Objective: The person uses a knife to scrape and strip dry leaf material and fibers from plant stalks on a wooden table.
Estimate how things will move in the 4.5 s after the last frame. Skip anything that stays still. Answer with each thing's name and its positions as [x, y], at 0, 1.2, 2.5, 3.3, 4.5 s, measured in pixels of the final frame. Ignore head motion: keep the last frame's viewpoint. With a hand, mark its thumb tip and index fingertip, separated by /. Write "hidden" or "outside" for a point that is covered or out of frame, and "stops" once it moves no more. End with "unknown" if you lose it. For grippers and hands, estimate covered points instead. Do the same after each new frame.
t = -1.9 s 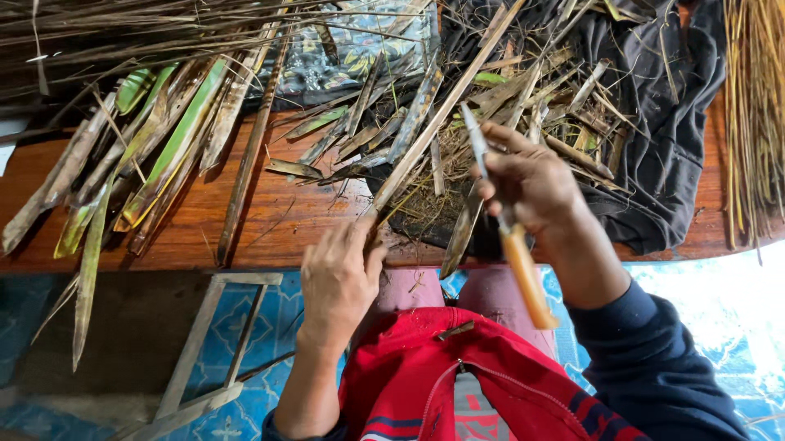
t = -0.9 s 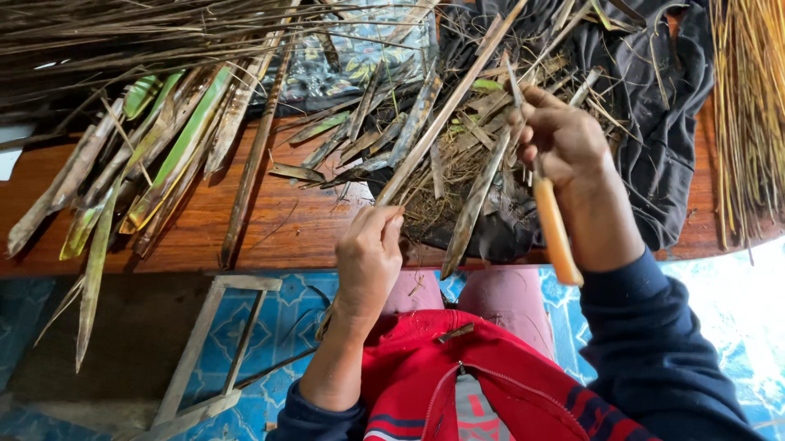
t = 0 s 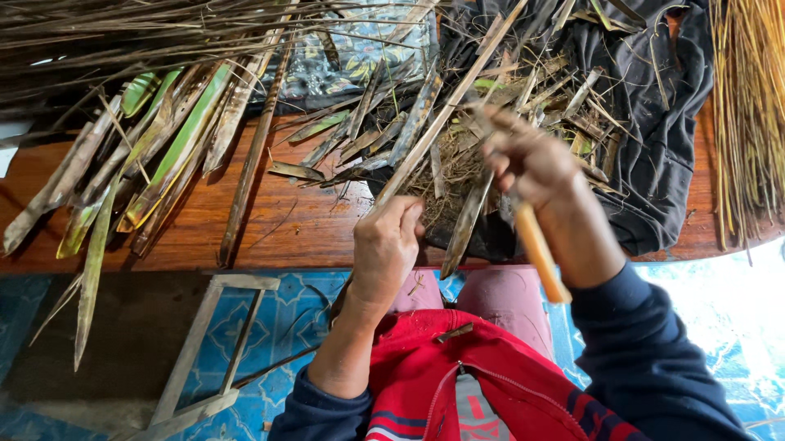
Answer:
knife with a pale orange handle: [519, 206] [498, 234] [469, 267] [550, 166] [483, 283]
thin palm leaf midrib: [421, 202] [416, 220] [418, 194] [382, 206] [420, 206]
left hand: [416, 205]/[422, 211] [415, 229]/[419, 218] [413, 201]/[420, 193] [354, 208]/[360, 209] [422, 206]/[423, 206]
right hand: [498, 140]/[488, 108] [476, 180]/[466, 156] [444, 203]/[440, 175] [544, 116]/[545, 97] [452, 229]/[440, 193]

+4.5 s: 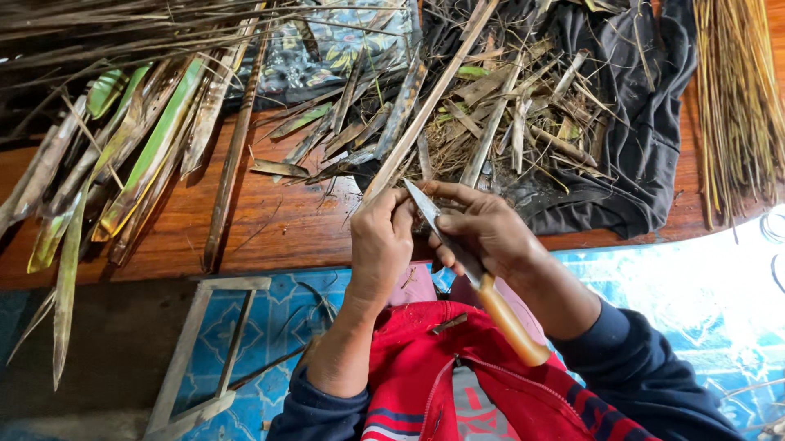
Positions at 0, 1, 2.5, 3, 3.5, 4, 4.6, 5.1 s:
knife with a pale orange handle: [476, 276] [465, 275] [466, 231] [494, 193] [551, 123] [605, 187] [506, 204] [482, 232]
thin palm leaf midrib: [408, 200] [411, 209] [414, 200] [417, 191] [389, 196] [396, 168] [404, 165] [411, 161]
left hand: [410, 200]/[412, 200] [412, 203]/[417, 203] [405, 204]/[410, 194] [395, 206]/[403, 208] [352, 209]/[362, 210] [378, 184]/[385, 181] [394, 174]/[397, 174] [399, 170]/[401, 172]
right hand: [442, 222]/[428, 186] [440, 216]/[430, 183] [456, 168]/[449, 143] [489, 128]/[481, 103] [563, 59]/[570, 23] [511, 70]/[504, 36] [441, 178]/[423, 151] [438, 175]/[417, 137]

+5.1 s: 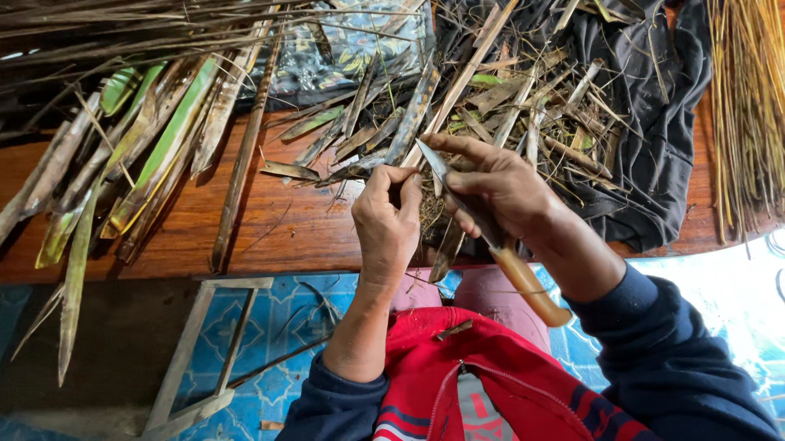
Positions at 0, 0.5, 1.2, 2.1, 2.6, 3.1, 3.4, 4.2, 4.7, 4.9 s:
knife with a pale orange handle: [493, 239] [503, 202] [512, 196] [549, 126] [486, 202] [526, 147] [487, 225] [484, 252] [504, 224] [527, 213]
thin palm leaf midrib: [423, 165] [443, 171] [455, 169] [415, 187] [414, 178] [367, 185] [393, 182] [415, 188] [322, 234] [266, 194]
left hand: [411, 174]/[413, 176] [427, 185]/[430, 191] [441, 192]/[443, 196] [387, 225]/[390, 233] [400, 192]/[405, 194] [319, 213]/[321, 210] [380, 184]/[384, 182] [404, 193]/[408, 198] [269, 167]/[261, 150] [172, 138]/[163, 119]
right hand: [450, 180]/[430, 141] [483, 131]/[470, 102] [491, 124]/[481, 104] [551, 60]/[543, 47] [448, 138]/[435, 123] [528, 74]/[514, 57] [444, 158]/[427, 138] [446, 180]/[431, 163] [485, 152]/[466, 140] [512, 144]/[493, 130]

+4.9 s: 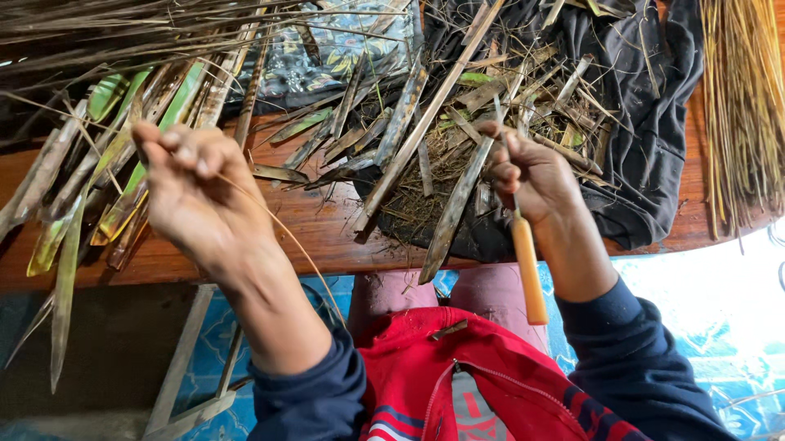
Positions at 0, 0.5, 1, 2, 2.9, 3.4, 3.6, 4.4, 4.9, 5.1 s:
knife with a pale orange handle: [518, 213] [486, 310] [514, 260] [511, 245] [479, 206] [488, 217] [485, 212] [486, 189] [491, 197] [482, 216]
thin palm leaf midrib: [251, 200] [327, 145] [366, 169] [355, 150] [441, 147] [428, 154] [427, 163] [410, 176] [407, 151] [405, 150]
left hand: [153, 147]/[144, 128] [239, 102]/[237, 86] [384, 166]/[388, 161] [328, 166]/[321, 157] [435, 159]/[435, 135] [418, 159]/[423, 159] [414, 170]/[421, 167] [388, 204]/[396, 203] [386, 166]/[391, 164] [393, 159]/[396, 159]
right hand: [501, 143]/[482, 130] [436, 254]/[411, 250] [483, 203]/[477, 151] [484, 183]/[491, 124] [460, 139]/[454, 120] [447, 161]/[431, 117] [447, 157]/[435, 133] [462, 124]/[450, 98] [453, 127]/[429, 128] [438, 148]/[416, 134]

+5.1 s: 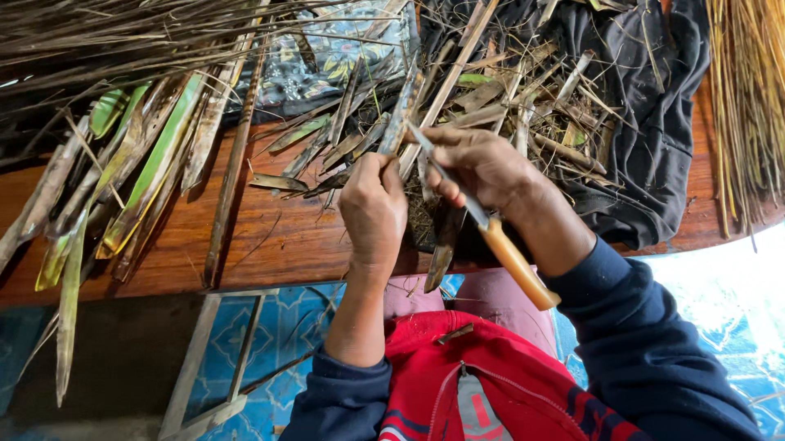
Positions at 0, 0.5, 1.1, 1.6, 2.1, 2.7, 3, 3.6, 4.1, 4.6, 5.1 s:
knife with a pale orange handle: [483, 219] [488, 207] [500, 190] [481, 213] [491, 169] [484, 212] [484, 203] [528, 155] [486, 217] [485, 210] [499, 204]
thin palm leaf midrib: [402, 154] [419, 174] [404, 180] [424, 159] [429, 167] [425, 157] [423, 161] [428, 194] [422, 162] [425, 160] [419, 174]
left hand: [391, 164]/[394, 164] [405, 199]/[411, 206] [385, 195]/[390, 203] [414, 161]/[413, 164] [407, 203]/[414, 212] [410, 170]/[417, 176] [410, 182]/[421, 187] [401, 227]/[406, 241] [407, 165]/[410, 168] [418, 173]/[422, 180] [409, 185]/[414, 191]
right hand: [436, 152]/[413, 138] [444, 138]/[440, 140] [468, 115]/[445, 100] [433, 151]/[417, 140] [476, 100]/[464, 105] [435, 145]/[426, 145] [446, 127]/[438, 134] [528, 67]/[501, 66] [438, 149]/[414, 127] [440, 139]/[429, 138] [463, 120]/[441, 107]

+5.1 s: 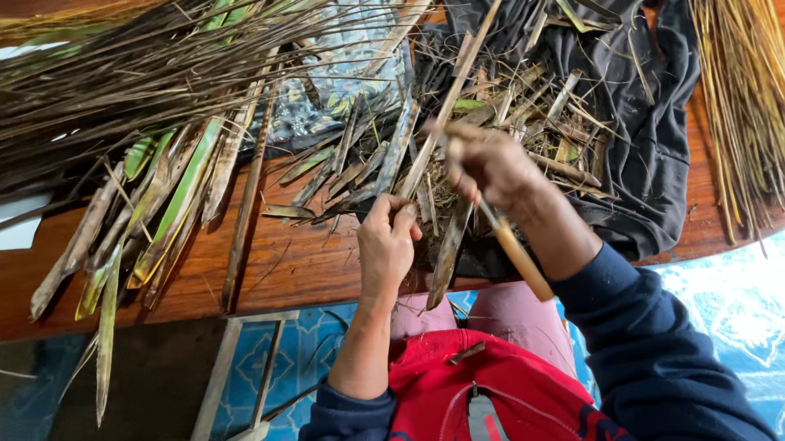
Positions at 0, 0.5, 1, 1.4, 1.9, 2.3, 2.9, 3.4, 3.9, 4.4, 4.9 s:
knife with a pale orange handle: [495, 220] [495, 208] [492, 212] [490, 220] [479, 235] [510, 180] [483, 233] [478, 242] [480, 242] [485, 232] [476, 251]
thin palm leaf midrib: [417, 196] [419, 197] [415, 208] [413, 211] [416, 184] [434, 189] [416, 190] [411, 191] [408, 191] [401, 196] [396, 208]
left hand: [408, 207]/[413, 212] [409, 219]/[415, 227] [409, 221]/[413, 222] [406, 225]/[412, 230] [408, 189]/[417, 190] [418, 212]/[432, 221] [412, 198]/[425, 204] [406, 197]/[419, 204] [404, 198]/[417, 205] [391, 207]/[404, 195] [386, 214]/[396, 200]
right hand: [454, 144]/[434, 133] [458, 131]/[442, 130] [449, 145]/[434, 146] [443, 155]/[433, 160] [426, 174]/[420, 172] [477, 108]/[470, 112] [434, 167]/[417, 162] [419, 182]/[404, 175] [429, 178]/[407, 159] [442, 157]/[416, 144] [421, 199]/[393, 179]

